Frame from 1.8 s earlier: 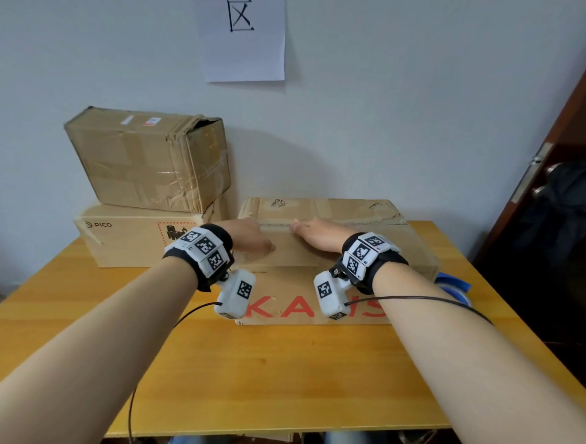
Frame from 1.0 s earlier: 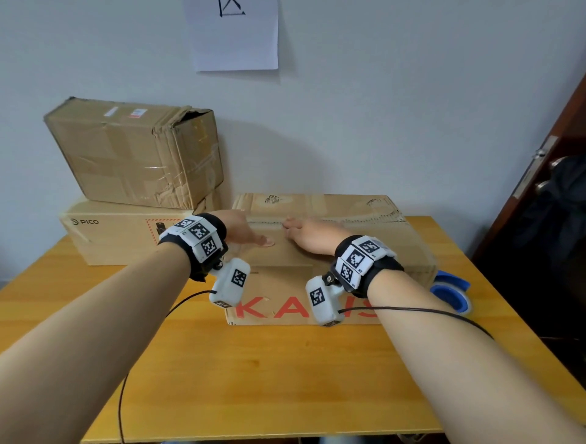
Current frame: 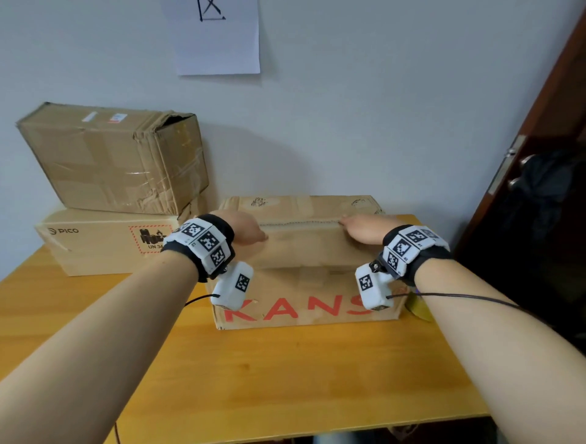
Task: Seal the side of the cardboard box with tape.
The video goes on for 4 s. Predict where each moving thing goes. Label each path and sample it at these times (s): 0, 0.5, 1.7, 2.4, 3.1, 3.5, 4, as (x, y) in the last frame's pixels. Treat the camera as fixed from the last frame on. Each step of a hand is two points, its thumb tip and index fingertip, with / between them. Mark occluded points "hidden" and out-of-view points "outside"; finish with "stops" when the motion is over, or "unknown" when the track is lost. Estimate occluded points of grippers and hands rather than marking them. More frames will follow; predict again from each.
left hand: (265, 231)/(245, 234) (274, 248)/(243, 243) (254, 236)/(218, 237) (255, 231)/(250, 228) (268, 236)/(240, 239) (248, 248)/(209, 254) (249, 240)/(224, 244)
right hand: (354, 222)/(347, 225) (362, 229)/(369, 214) (354, 234)/(373, 234) (349, 216)/(338, 200) (355, 228)/(367, 221) (355, 236)/(377, 233) (349, 234)/(367, 228)

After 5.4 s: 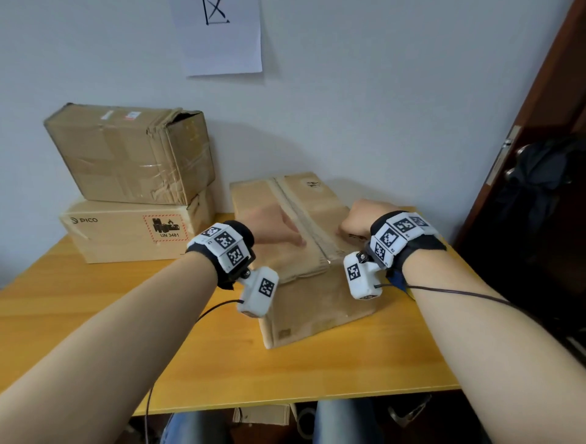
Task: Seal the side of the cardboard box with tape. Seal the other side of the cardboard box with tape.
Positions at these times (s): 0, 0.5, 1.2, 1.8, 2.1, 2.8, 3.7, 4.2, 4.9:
cardboard box with red KANS lettering: (307, 256) (296, 253) (281, 230) (288, 227) (289, 227) (286, 232) stops
blue tape dispenser with clear tape: (401, 284) (401, 284) (401, 284) (405, 258) (401, 215) (323, 148) (289, 159) (280, 157) (310, 172)
left hand: (309, 242)/(298, 236) (290, 278)/(300, 227) (311, 245)/(317, 223) (318, 241)/(326, 220) (330, 233)/(329, 223) (295, 149)/(307, 167) (274, 180)/(279, 190) (266, 177)/(273, 184) (248, 182)/(251, 196)
right hand: (343, 230)/(355, 233) (334, 229)/(346, 231) (386, 252)/(390, 248) (427, 277)/(433, 275) (412, 243)/(429, 234) (357, 176)/(360, 159) (345, 175)/(340, 153) (345, 172)/(341, 146) (367, 184)/(370, 158)

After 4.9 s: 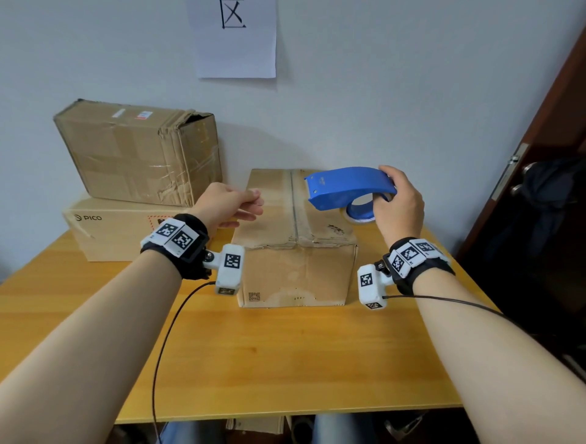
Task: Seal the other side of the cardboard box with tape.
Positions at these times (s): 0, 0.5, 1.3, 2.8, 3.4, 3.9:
blue tape dispenser with clear tape: (351, 191) (356, 193) (368, 218) (402, 232) (393, 237) (392, 234)
left hand: (260, 189)/(263, 202) (261, 192)/(263, 206) (242, 216)/(245, 228) (223, 227)/(230, 246) (217, 236)/(226, 251) (211, 232)/(221, 247)
right hand: (379, 196)/(383, 170) (384, 197)/(386, 170) (397, 224)/(396, 196) (430, 239)/(433, 211) (421, 244)/(424, 216) (418, 241)/(423, 214)

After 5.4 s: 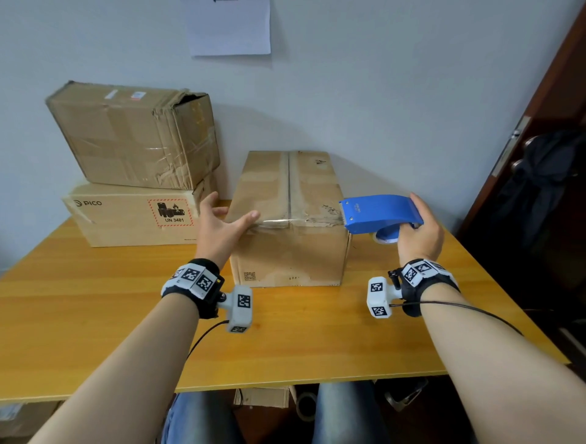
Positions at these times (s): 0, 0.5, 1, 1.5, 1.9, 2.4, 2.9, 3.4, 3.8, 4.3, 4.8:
blue tape dispenser with clear tape: (382, 216) (382, 216) (383, 217) (385, 217) (385, 217) (386, 220) (389, 218) (393, 216) (399, 213) (424, 213) (437, 212)
left hand: (255, 211)/(215, 192) (252, 221)/(211, 201) (230, 224)/(216, 213) (268, 209)/(238, 181) (294, 219)/(250, 189) (265, 221)/(216, 203) (307, 215)/(290, 184) (338, 213)/(327, 195) (340, 216)/(333, 204) (348, 218)/(340, 210) (346, 217)/(358, 219)
right hand: (407, 224)/(413, 196) (405, 224)/(412, 198) (404, 223)/(412, 200) (403, 224)/(410, 200) (403, 225)/(411, 201) (404, 226)/(411, 200) (403, 222)/(409, 200) (405, 224)/(405, 197) (410, 224)/(408, 199) (438, 224)/(434, 200) (455, 221)/(447, 195)

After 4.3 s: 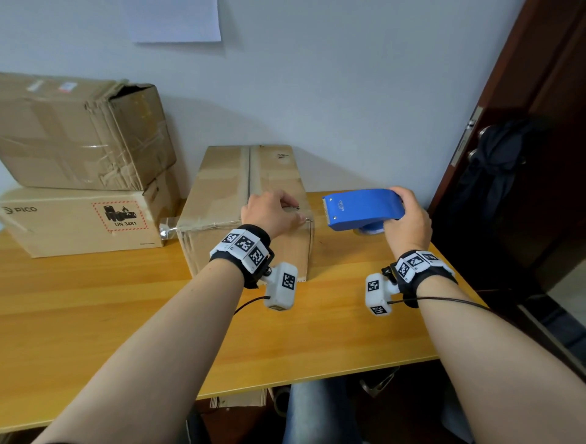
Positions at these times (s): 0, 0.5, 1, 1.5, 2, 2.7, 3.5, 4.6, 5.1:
blue tape dispenser with clear tape: (363, 210) (379, 207) (363, 204) (352, 204) (363, 257) (300, 238) stops
left hand: (306, 215)/(298, 207) (304, 214)/(316, 214) (316, 217)/(313, 218) (315, 218)/(313, 218) (331, 214)/(320, 217) (293, 196)/(270, 163) (236, 216)/(219, 206) (219, 223)/(199, 196) (201, 221)/(181, 204)
right hand: (396, 216)/(391, 192) (412, 213)/(404, 187) (401, 210)/(379, 181) (379, 183)/(356, 180) (390, 273)/(389, 274) (353, 215)/(347, 206) (236, 216)/(254, 204) (289, 215)/(313, 185) (292, 214)/(313, 193)

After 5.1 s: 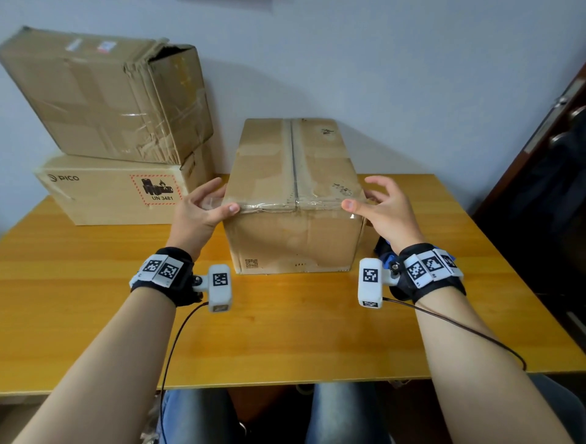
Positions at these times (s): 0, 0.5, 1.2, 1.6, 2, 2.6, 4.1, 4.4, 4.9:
left hand: (243, 205)/(220, 183) (220, 197)/(222, 186) (217, 177)/(248, 195) (225, 190)/(243, 207) (226, 179)/(245, 196) (220, 190)/(234, 194) (358, 194)/(353, 191) stops
right hand: (341, 202)/(365, 179) (342, 201)/(364, 181) (345, 201)/(365, 184) (343, 201)/(364, 187) (344, 200)/(364, 187) (344, 200)/(363, 189) (368, 202)/(369, 202) (372, 200)/(377, 202) (362, 194)/(365, 203)

